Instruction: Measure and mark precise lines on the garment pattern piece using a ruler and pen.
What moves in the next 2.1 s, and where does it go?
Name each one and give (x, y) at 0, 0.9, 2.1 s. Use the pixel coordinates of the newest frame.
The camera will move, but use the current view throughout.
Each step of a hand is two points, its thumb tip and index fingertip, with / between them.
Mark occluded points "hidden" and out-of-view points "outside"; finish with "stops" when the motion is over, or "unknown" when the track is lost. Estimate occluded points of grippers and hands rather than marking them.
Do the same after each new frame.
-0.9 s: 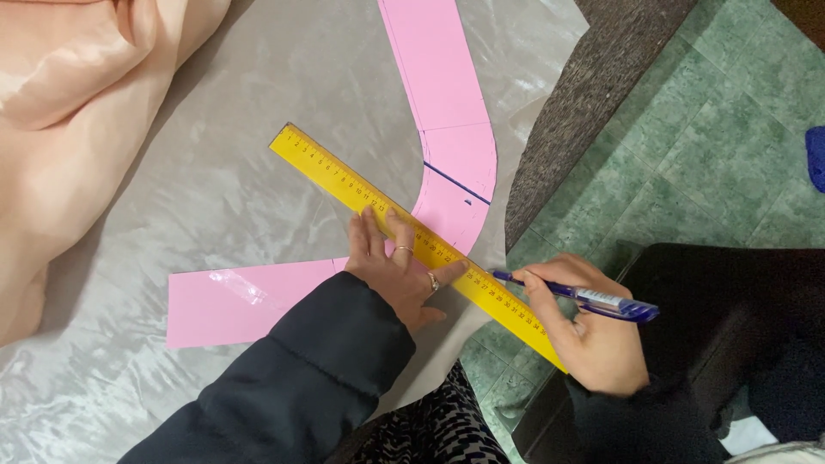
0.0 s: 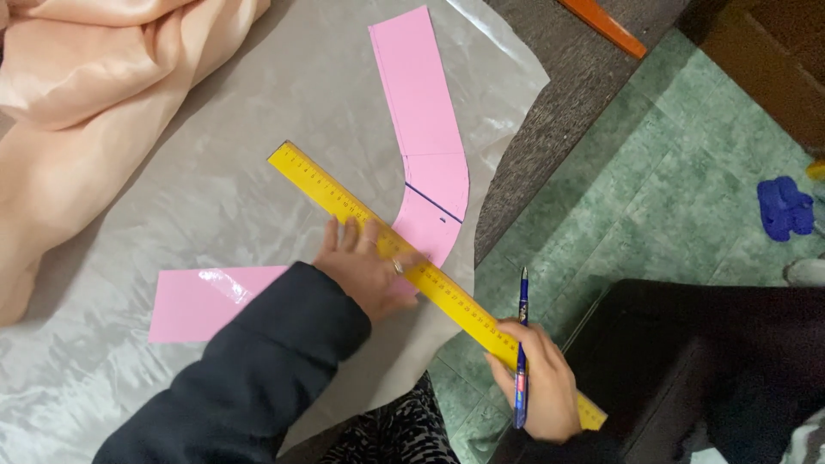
yellow ruler: (438, 287) outside outside
blue pen: (522, 351) (665, 213) outside
left hand: (429, 285)/(430, 248) (68, 414)/(85, 397) (213, 359)/(214, 354)
right hand: (489, 357)/(499, 328) (608, 205)/(646, 170) outside

